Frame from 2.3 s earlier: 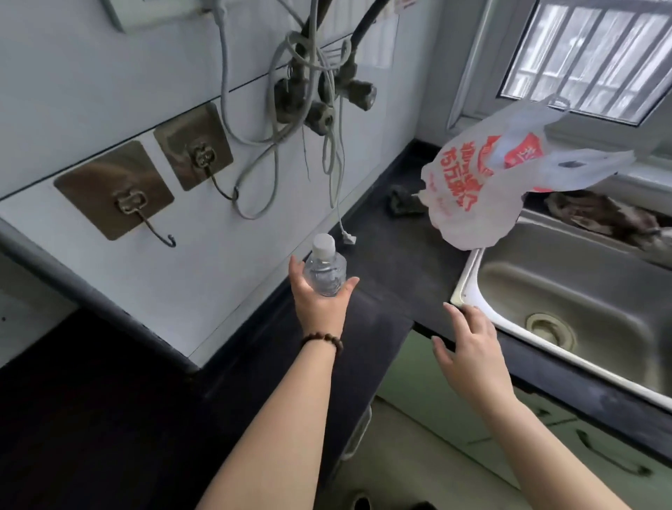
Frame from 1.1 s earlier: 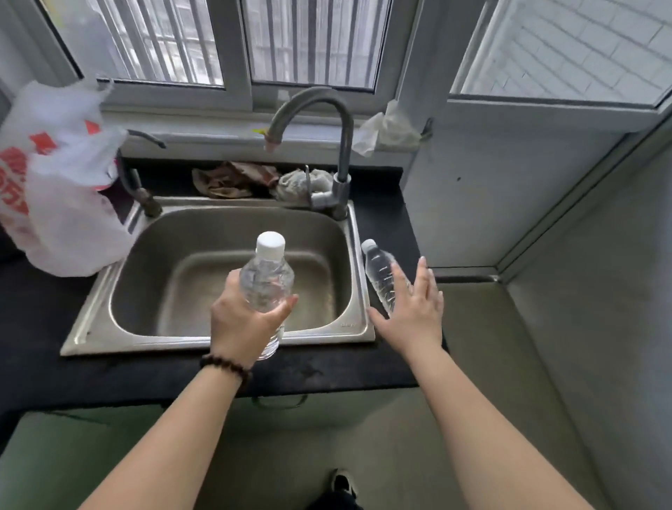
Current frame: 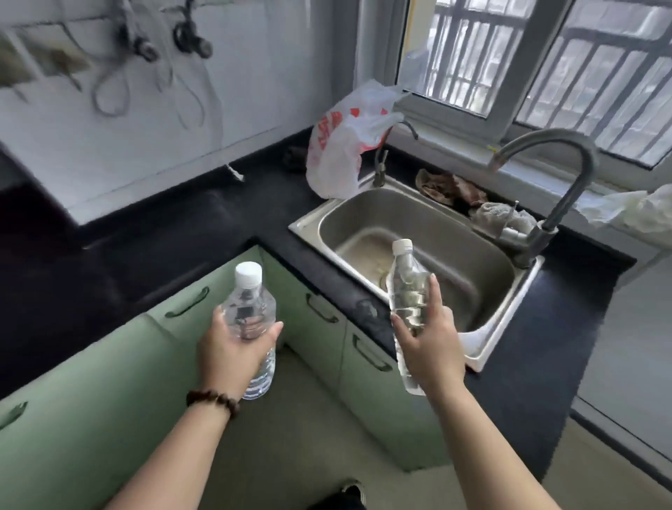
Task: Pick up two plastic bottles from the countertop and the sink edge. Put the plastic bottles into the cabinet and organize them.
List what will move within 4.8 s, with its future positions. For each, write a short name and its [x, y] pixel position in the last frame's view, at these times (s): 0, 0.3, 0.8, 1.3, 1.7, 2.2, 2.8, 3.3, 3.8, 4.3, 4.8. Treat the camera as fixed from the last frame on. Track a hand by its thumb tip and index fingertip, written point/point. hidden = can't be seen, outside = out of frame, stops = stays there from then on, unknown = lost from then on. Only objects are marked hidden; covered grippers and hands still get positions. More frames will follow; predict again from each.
clear plastic bottle with white cap: [250, 331] outside hidden hidden hidden hidden hidden hidden hidden hidden hidden
clear plastic bottle with white cap: [411, 315] [169, 447] hidden hidden hidden hidden hidden hidden hidden hidden hidden
left hand: [282, 326]/[250, 311] outside unknown
right hand: [394, 315]/[433, 274] [143, 461]/[179, 378] unknown

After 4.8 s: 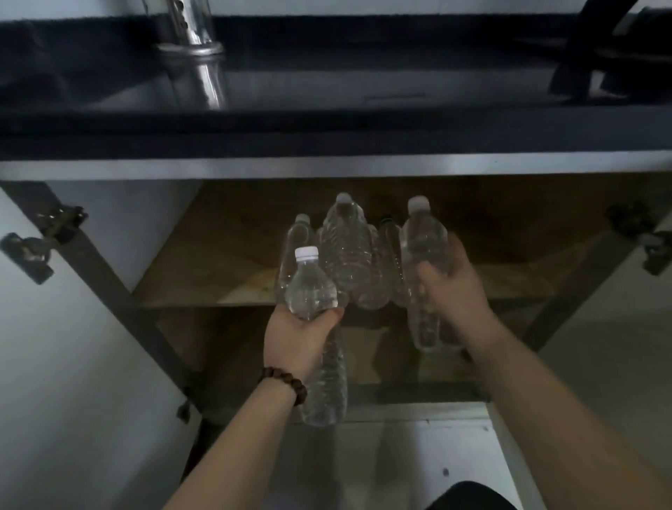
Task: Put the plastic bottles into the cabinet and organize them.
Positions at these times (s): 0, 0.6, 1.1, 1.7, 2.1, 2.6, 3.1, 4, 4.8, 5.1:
clear plastic bottle with white cap: [316, 334] [333, 350] [466, 281] [504, 233] [479, 250] [520, 244] [532, 250] stops
clear plastic bottle with white cap: [428, 273] [425, 247] [433, 250] [443, 254] [443, 254] [443, 254] [448, 240] [499, 244] [498, 252] [498, 252]
clear plastic bottle with white cap: [345, 244] [345, 244] [345, 244] [345, 244] [345, 244] [345, 244] [349, 241] [377, 242] [403, 236] [412, 230]
left hand: [342, 308]/[323, 297] [357, 309]/[344, 303] [493, 240]/[475, 241] [387, 289]/[367, 232] [376, 283]/[349, 234] [376, 283]/[352, 237] [377, 283]/[350, 238] [396, 284]/[377, 238] [417, 280]/[395, 219] [332, 271]/[303, 242]
right hand: [416, 258]/[433, 227] [409, 242]/[417, 227] [455, 322]/[461, 278] [493, 251]/[506, 253] [469, 269]/[480, 250] [512, 255]/[522, 241] [440, 273]/[447, 237] [489, 256]/[492, 225] [382, 244]/[395, 228] [390, 250]/[398, 229]

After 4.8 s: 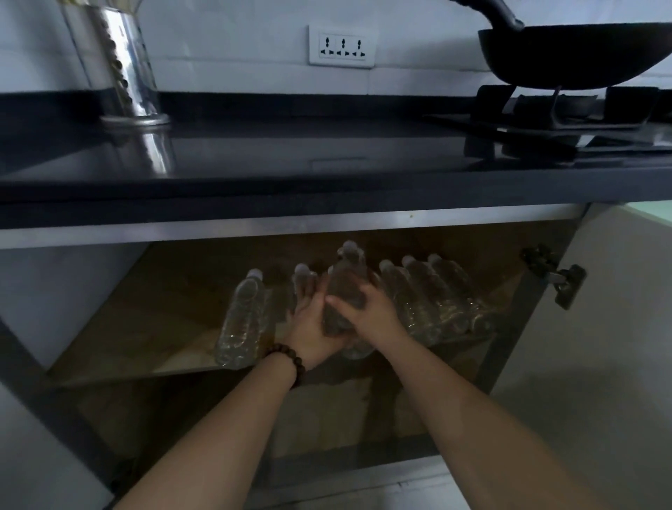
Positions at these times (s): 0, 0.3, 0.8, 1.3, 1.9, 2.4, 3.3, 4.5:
clear plastic bottle with white cap: [348, 286] [356, 280] [445, 275] [462, 274] stops
clear plastic bottle with white cap: [242, 320] [234, 311] [239, 311] [395, 273] [432, 275] [431, 281] [430, 276] [430, 276]
clear plastic bottle with white cap: [303, 300] [303, 300] [303, 300] [303, 300] [303, 300] [316, 311] [402, 285] [398, 279]
left hand: [363, 329]/[338, 270] [279, 326]/[250, 298] [263, 339]/[240, 309] [425, 298]/[405, 265] [474, 294]/[433, 253] [333, 327]/[310, 302] [429, 322]/[407, 277] [381, 331]/[361, 298]
right hand: [327, 296]/[340, 279] [335, 301]/[343, 279] [446, 304]/[451, 282] [458, 308]/[466, 275] [458, 301]/[463, 277] [420, 310]/[428, 274] [442, 302]/[439, 277] [430, 290]/[477, 300]

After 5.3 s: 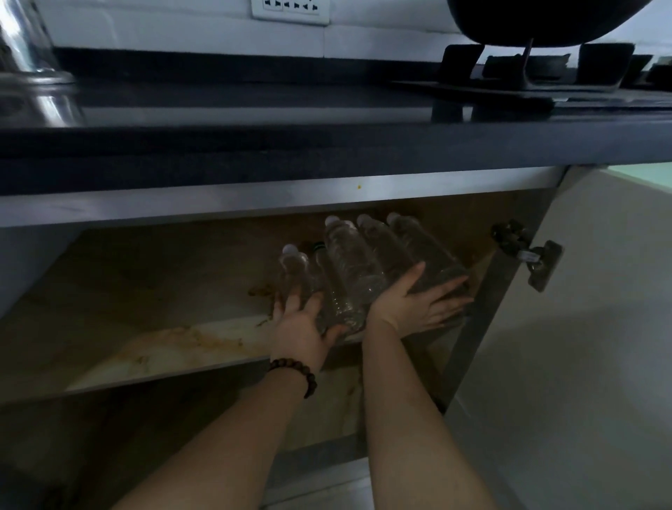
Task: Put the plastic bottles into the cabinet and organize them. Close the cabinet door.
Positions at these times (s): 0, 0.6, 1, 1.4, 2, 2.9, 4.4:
light green cabinet door: outside outside outside outside outside outside [71, 435]
light green cabinet door: [578, 336] [578, 336] [578, 336] [578, 336] [578, 336] [671, 425] [406, 317]
left hand: [345, 322]/[320, 289] [310, 317]/[281, 284] [57, 313]/[33, 243] unknown
right hand: [419, 262]/[459, 276] [401, 256]/[449, 255] [380, 203]/[424, 181] unknown

